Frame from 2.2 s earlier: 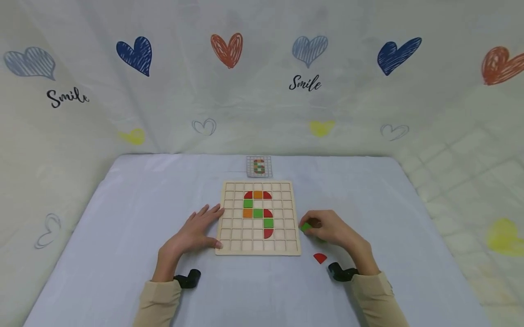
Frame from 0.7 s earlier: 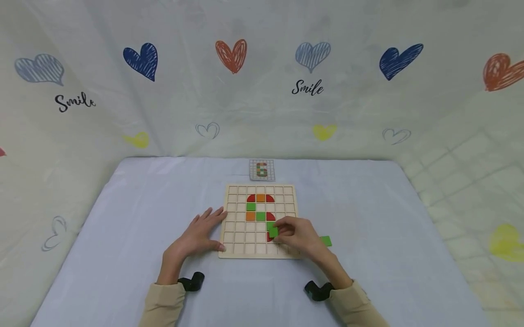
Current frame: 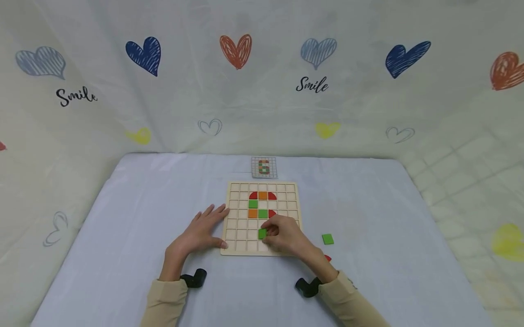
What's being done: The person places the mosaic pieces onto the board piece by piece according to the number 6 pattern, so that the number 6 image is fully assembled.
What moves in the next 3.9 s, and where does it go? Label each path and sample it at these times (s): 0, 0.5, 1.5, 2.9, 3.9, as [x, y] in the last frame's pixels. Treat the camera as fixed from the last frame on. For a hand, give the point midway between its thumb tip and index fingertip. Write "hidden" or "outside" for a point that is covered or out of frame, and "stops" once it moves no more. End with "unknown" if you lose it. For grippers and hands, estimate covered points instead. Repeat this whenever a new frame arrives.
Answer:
right hand: [269, 237] [270, 236] [290, 239] [326, 257] [332, 260]

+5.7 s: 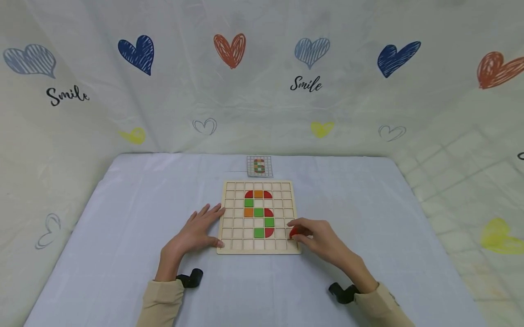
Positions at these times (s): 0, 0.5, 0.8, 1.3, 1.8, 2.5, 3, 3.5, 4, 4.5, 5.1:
red quarter-circle mosaic tile: [295, 233] [281, 226] [272, 225] [255, 227] [248, 230] stops
right hand: [298, 235] [282, 228] [276, 226] [261, 228] [254, 230] [256, 229] [273, 229] [297, 227] [319, 229] [327, 235] [323, 234]

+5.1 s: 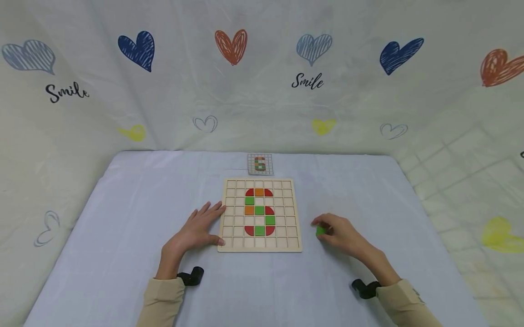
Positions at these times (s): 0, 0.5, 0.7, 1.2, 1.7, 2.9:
green square mosaic tile: [321, 232] [315, 229] [311, 226] [299, 222] [282, 218] [252, 218]
right hand: [324, 232] [320, 232] [319, 228] [305, 224] [289, 220] [258, 220]

